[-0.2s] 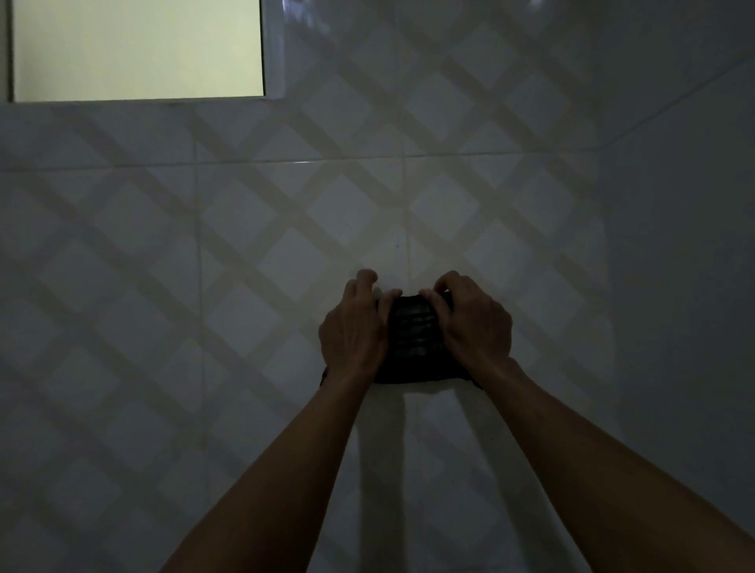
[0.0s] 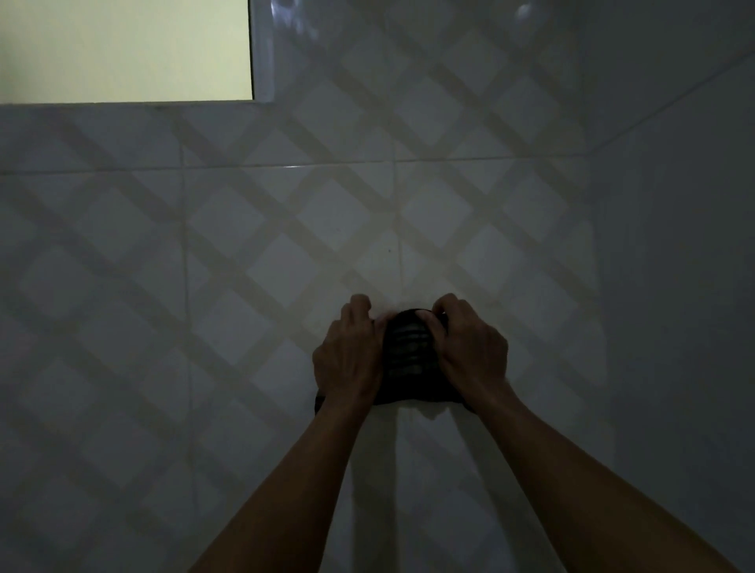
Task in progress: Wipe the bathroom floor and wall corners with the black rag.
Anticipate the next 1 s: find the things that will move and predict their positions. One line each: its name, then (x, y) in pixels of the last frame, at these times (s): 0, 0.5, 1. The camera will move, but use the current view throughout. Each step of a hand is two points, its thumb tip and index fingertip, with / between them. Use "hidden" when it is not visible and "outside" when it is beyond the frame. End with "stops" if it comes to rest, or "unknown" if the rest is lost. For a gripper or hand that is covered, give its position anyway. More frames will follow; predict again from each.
black rag: (408, 357) (413, 370) (418, 373)
left hand: (383, 311)/(362, 310) (383, 330)/(359, 326) (383, 334)/(357, 324)
right hand: (426, 309)/(440, 319) (437, 322)/(446, 331) (447, 326)/(451, 325)

